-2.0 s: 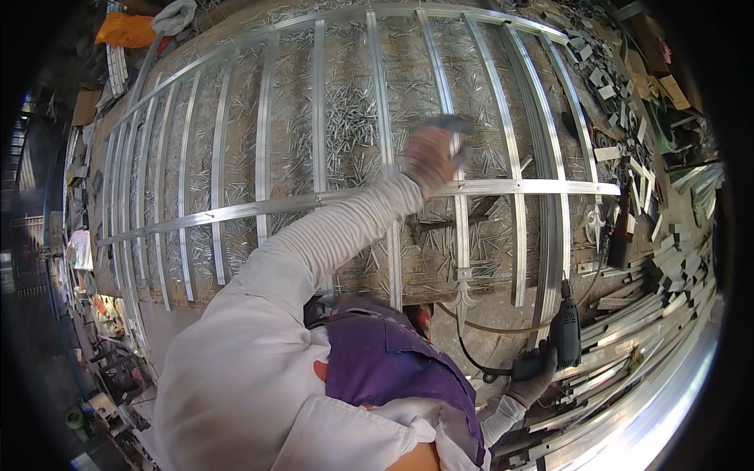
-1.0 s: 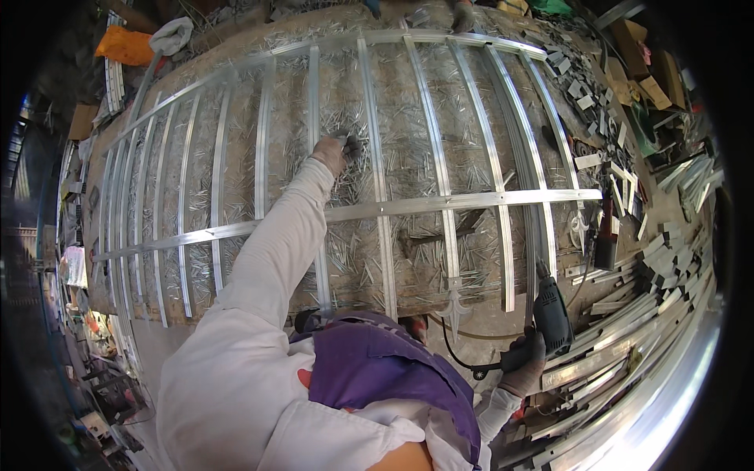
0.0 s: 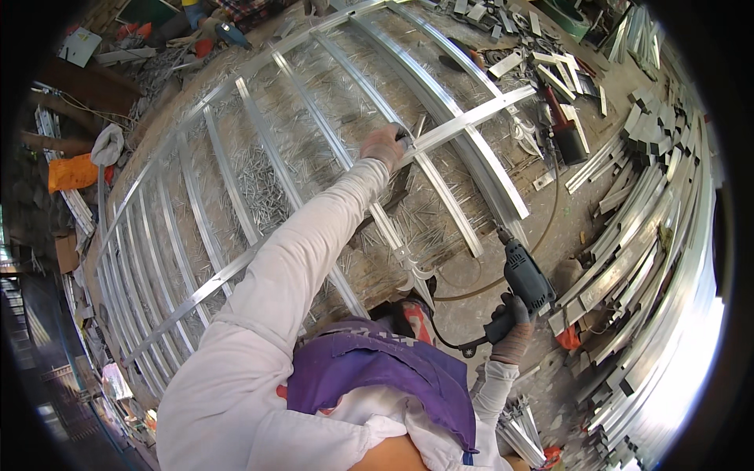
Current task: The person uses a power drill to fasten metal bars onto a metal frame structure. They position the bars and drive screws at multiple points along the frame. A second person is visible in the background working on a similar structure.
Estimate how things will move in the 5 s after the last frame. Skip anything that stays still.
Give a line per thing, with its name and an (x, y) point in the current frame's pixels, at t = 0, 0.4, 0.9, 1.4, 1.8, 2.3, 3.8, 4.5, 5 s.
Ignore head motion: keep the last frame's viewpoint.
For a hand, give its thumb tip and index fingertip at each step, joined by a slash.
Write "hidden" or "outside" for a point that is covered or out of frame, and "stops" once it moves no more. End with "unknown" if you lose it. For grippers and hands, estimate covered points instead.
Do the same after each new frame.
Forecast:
dark corded power drill: (525, 280) (526, 270) (518, 267) (521, 266) (513, 264) (537, 266) (532, 255) stops
left hand: (408, 140)/(400, 133) (411, 145)/(401, 139) (414, 149)/(404, 146) (420, 158)/(407, 129) (415, 162)/(393, 138) (414, 161)/(396, 132) (421, 165)/(402, 140) stops
right hand: (517, 298)/(518, 292) (520, 289)/(521, 283) (509, 286)/(512, 279) (514, 283)/(516, 277) (509, 284)/(515, 277) (529, 282)/(533, 275) (523, 276)/(541, 262) stops

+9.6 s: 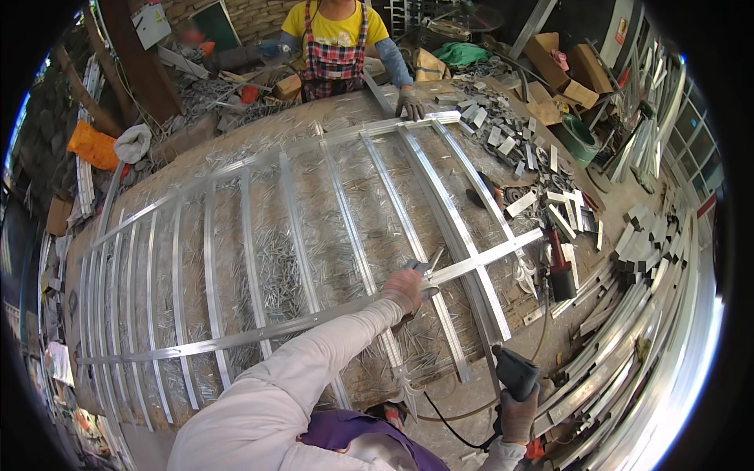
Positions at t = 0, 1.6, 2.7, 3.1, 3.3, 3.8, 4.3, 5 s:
dark corded power drill: (515, 373) (520, 372) (522, 257) (509, 243) stops
left hand: (435, 292)/(426, 267) (485, 281)/(473, 247) (484, 284)/(468, 246) stops
right hand: (506, 391)/(520, 381) (515, 395)/(529, 380) (526, 274)/(536, 260) (516, 261)/(522, 243) (517, 261)/(523, 243) (519, 263)/(527, 243) (518, 259)/(524, 237) (519, 264)/(526, 246)

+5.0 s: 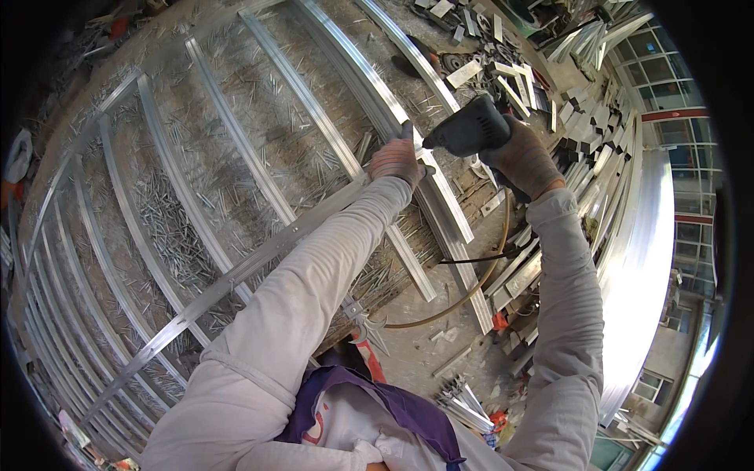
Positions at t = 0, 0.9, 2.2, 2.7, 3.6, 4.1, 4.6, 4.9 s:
dark corded power drill: (471, 130) (541, 161) (464, 198) (472, 195) hidden hidden hidden hidden
left hand: (433, 173)/(402, 124) (418, 172)/(390, 117) (407, 171)/(374, 116) (417, 174)/(377, 119) (421, 160)/(406, 142) (412, 206)/(403, 190) (410, 210)/(404, 195) (407, 214)/(400, 200)
right hand: (483, 155)/(490, 131) (539, 185)/(545, 168) (466, 211)/(460, 206) (486, 210)/(491, 200) (268, 160)/(259, 153) (230, 188)/(204, 192) (227, 187)/(219, 191) (223, 184)/(215, 187)

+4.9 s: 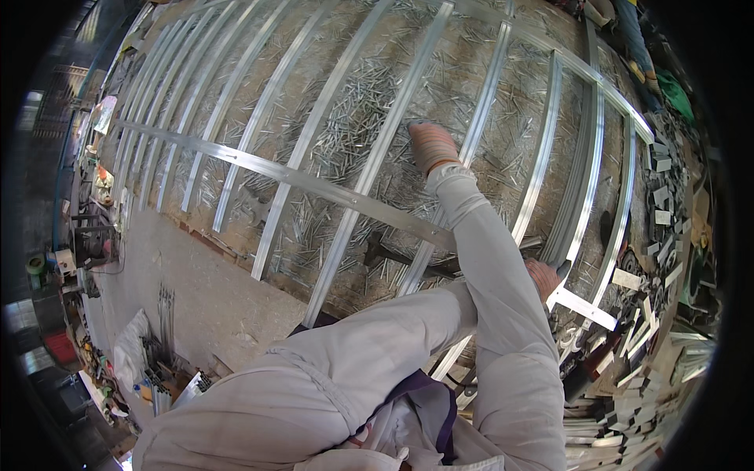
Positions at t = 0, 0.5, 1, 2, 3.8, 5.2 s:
red and black pneumatic rivet gun: (589, 365) (589, 365) (589, 365) (589, 365) (592, 348) (315, 433)
small silver rivet: hidden (520, 112) (620, 285) (546, 285) hidden hidden
left hand: (492, 315)/(498, 301) (506, 305)/(511, 293) (538, 311)/(556, 252) (532, 302)/(552, 244) (533, 283)/(539, 253) (231, 319)/(229, 310)
right hand: (423, 140)/(414, 134) (528, 109)/(520, 102) (613, 296)/(619, 283) (553, 284)/(558, 277) (600, 328)/(610, 325) (332, 422)/(363, 420)

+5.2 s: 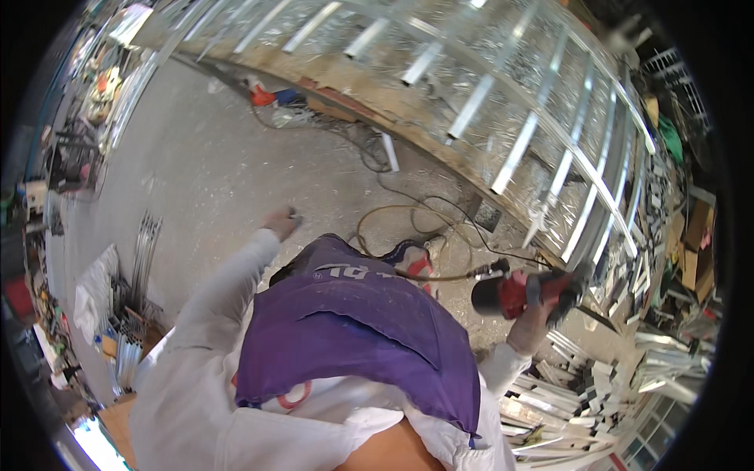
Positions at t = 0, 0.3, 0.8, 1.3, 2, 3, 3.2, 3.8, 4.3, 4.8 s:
red and black pneumatic rivet gun: (524, 294) (427, 193) (328, 84) (285, 32) (171, 31) (189, 3) (187, 6) (183, 19) stops
left hand: (298, 223)/(291, 216) (240, 252)/(242, 253) (260, 207)/(258, 207) (283, 104)/(294, 83) (212, 89)/(244, 59) (193, 52)/(222, 49) (191, 50)/(207, 57) (170, 60)/(189, 64) (166, 55)/(179, 61) (172, 59)/(184, 66)
right hand: (533, 280)/(559, 268) (470, 182)/(502, 154) (367, 90)/(383, 72) (295, 54)/(307, 46) (215, 25)/(230, 20) (235, 3)/(248, 4) (230, 7)/(243, 8) (215, 23)/(226, 24) stops

